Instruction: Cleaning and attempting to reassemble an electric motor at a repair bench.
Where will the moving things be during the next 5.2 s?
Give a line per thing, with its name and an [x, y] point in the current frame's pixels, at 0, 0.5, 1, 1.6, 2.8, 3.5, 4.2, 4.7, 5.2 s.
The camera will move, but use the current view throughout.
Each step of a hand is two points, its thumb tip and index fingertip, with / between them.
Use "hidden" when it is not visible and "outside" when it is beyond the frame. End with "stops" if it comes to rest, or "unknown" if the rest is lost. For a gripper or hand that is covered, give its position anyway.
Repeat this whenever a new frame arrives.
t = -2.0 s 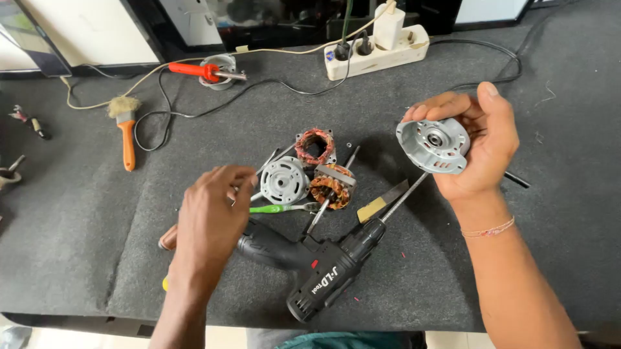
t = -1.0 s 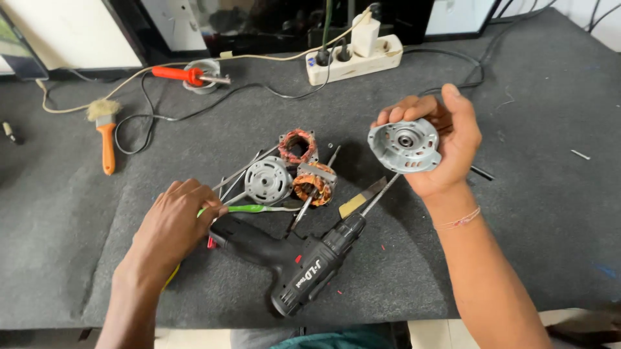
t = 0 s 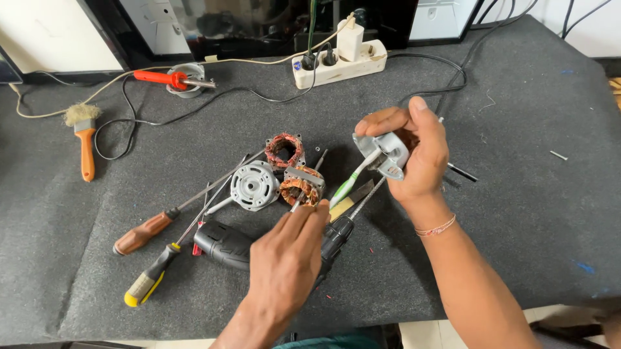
silver cup-shaped motor end cover: [381, 155] [392, 152] [393, 152] [384, 160] [383, 154] [377, 163] [378, 164] [376, 163] [373, 167]
green and white toothbrush: [343, 190] [353, 217] [344, 204] [354, 201] [347, 201] [339, 198] [335, 196] [347, 204] [354, 215]
left hand: [322, 221]/[325, 203] [325, 251]/[331, 241] [325, 241]/[320, 218] [332, 244]/[338, 209] [322, 244]/[332, 207] [320, 237]/[327, 206] [310, 233]/[316, 202] [322, 238]/[327, 211] [337, 249]/[338, 224]
right hand: [417, 106]/[376, 133] [434, 99]/[395, 128] [438, 98]/[398, 131] [414, 108]/[378, 139] [420, 99]/[379, 132] [404, 108]/[364, 139] [407, 108]/[359, 138] [404, 108]/[363, 138] [400, 108]/[363, 149]

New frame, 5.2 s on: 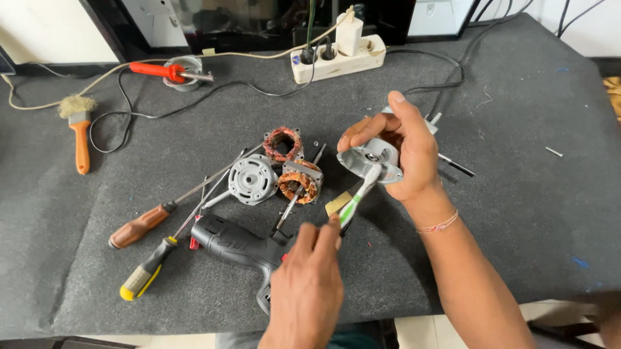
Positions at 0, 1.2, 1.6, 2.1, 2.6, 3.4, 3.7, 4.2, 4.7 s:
silver cup-shaped motor end cover: [370, 160] [384, 146] [390, 137] [389, 138] [386, 164] [365, 174] [371, 170] [392, 134] [391, 127]
green and white toothbrush: [349, 208] [367, 216] [382, 220] [381, 229] [343, 213] [335, 216] [336, 213] [276, 229] [212, 218]
left hand: [332, 242]/[333, 217] [355, 258]/[351, 230] [372, 256]/[367, 236] [375, 267]/[367, 251] [337, 248]/[331, 237] [319, 253]/[317, 239] [322, 250]/[317, 237] [266, 264]/[262, 255] [199, 244]/[191, 234]
right hand: [397, 99]/[359, 141] [428, 92]/[399, 111] [435, 92]/[407, 96] [438, 93]/[410, 97] [441, 101]/[398, 147] [406, 121]/[355, 168] [421, 112]/[369, 158] [426, 96]/[404, 94] [410, 99]/[388, 95]

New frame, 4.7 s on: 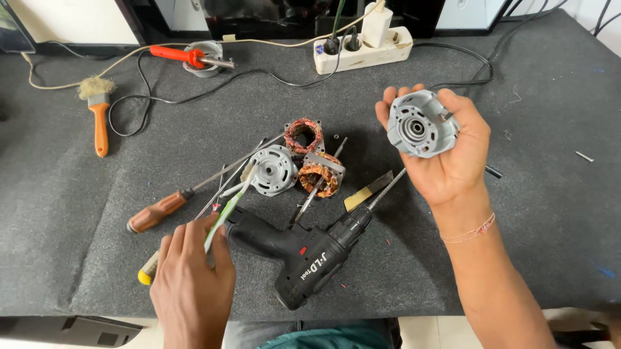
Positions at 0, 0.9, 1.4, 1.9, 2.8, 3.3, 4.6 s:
silver cup-shaped motor end cover: [422, 124] [436, 119] [436, 115] [426, 109] [368, 118] [383, 105] [375, 112]
green and white toothbrush: [229, 208] [215, 192] stops
small knife with yellowish handle: [369, 191] [384, 180] [375, 156] [363, 123] [324, 109] [340, 121] [356, 135]
left hand: [218, 233]/[210, 223] [360, 192]/[360, 190] [357, 191]/[356, 188] [350, 137]/[358, 154] [339, 114]/[325, 122] [346, 134]/[331, 126] [347, 154]/[340, 151]
right hand: [445, 96]/[422, 91] [522, 84]/[456, 78] [472, 82]/[428, 72] [499, 84]/[440, 66] [417, 91]/[363, 87] [421, 88]/[377, 70] [376, 125]/[356, 88]

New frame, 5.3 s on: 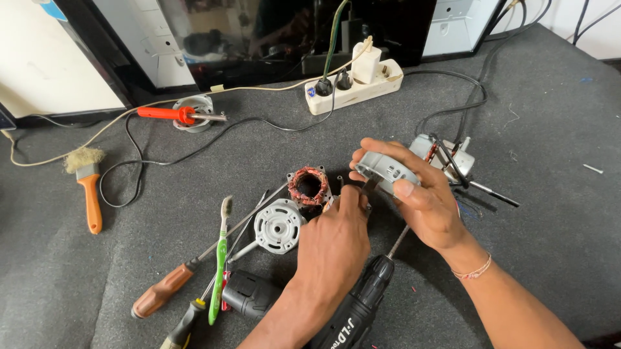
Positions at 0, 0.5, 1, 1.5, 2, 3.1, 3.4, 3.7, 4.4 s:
small knife with yellowish handle: [368, 189] [363, 187] [359, 185] [369, 193] [370, 194] [374, 199] [371, 198] [368, 196] [376, 203]
left hand: [359, 203]/[350, 207] [357, 201]/[348, 205] [353, 202]/[343, 204] [359, 207]/[351, 202] [362, 209]/[357, 207] [365, 214]/[359, 215] [363, 212]/[356, 214] [362, 210]/[353, 211] [369, 219]/[362, 221]

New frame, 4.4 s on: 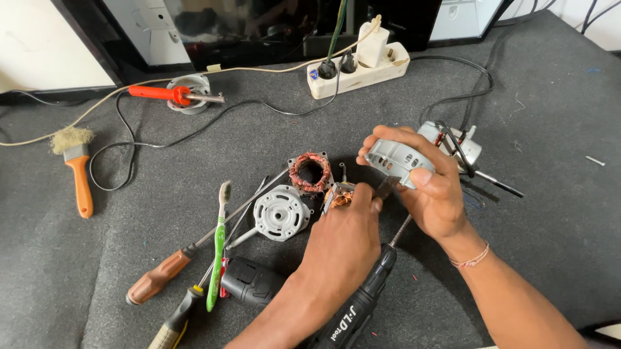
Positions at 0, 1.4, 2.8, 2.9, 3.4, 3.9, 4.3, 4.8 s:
small knife with yellowish handle: [382, 191] [375, 185] [384, 191] [385, 190] [387, 190] [388, 191] [394, 195] [390, 187]
left hand: [374, 208]/[367, 210] [368, 203]/[362, 199] [376, 210]/[371, 209] [375, 207]/[376, 207] [380, 209]/[375, 209] [382, 212]/[374, 212] [380, 211]/[386, 216] [382, 207]/[371, 210]
right hand: [413, 178]/[378, 133] [407, 184]/[372, 139] [413, 180]/[372, 139] [422, 177]/[379, 135] [422, 179]/[378, 136] [413, 184]/[373, 141] [429, 177]/[388, 131] [416, 175]/[379, 133]

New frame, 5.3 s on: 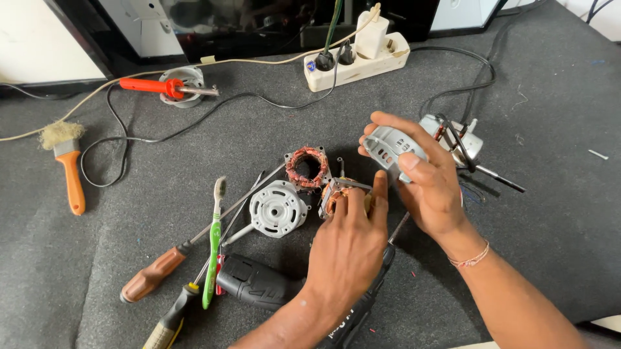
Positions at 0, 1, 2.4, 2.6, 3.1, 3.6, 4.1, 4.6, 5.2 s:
small knife with yellowish handle: [388, 180] [366, 166] [366, 169] [366, 171] [367, 172] [370, 174] [369, 176] [370, 179] [365, 174]
left hand: [371, 214]/[374, 171] [359, 186]/[353, 172] [359, 188]/[349, 188] [358, 190]/[350, 190] [360, 195]/[352, 193] [362, 194]/[354, 194] [361, 192]/[352, 197] [362, 198]/[353, 199] [359, 194]/[350, 193]
right hand: [403, 164]/[375, 118] [410, 157]/[386, 111] [406, 159]/[379, 117] stops

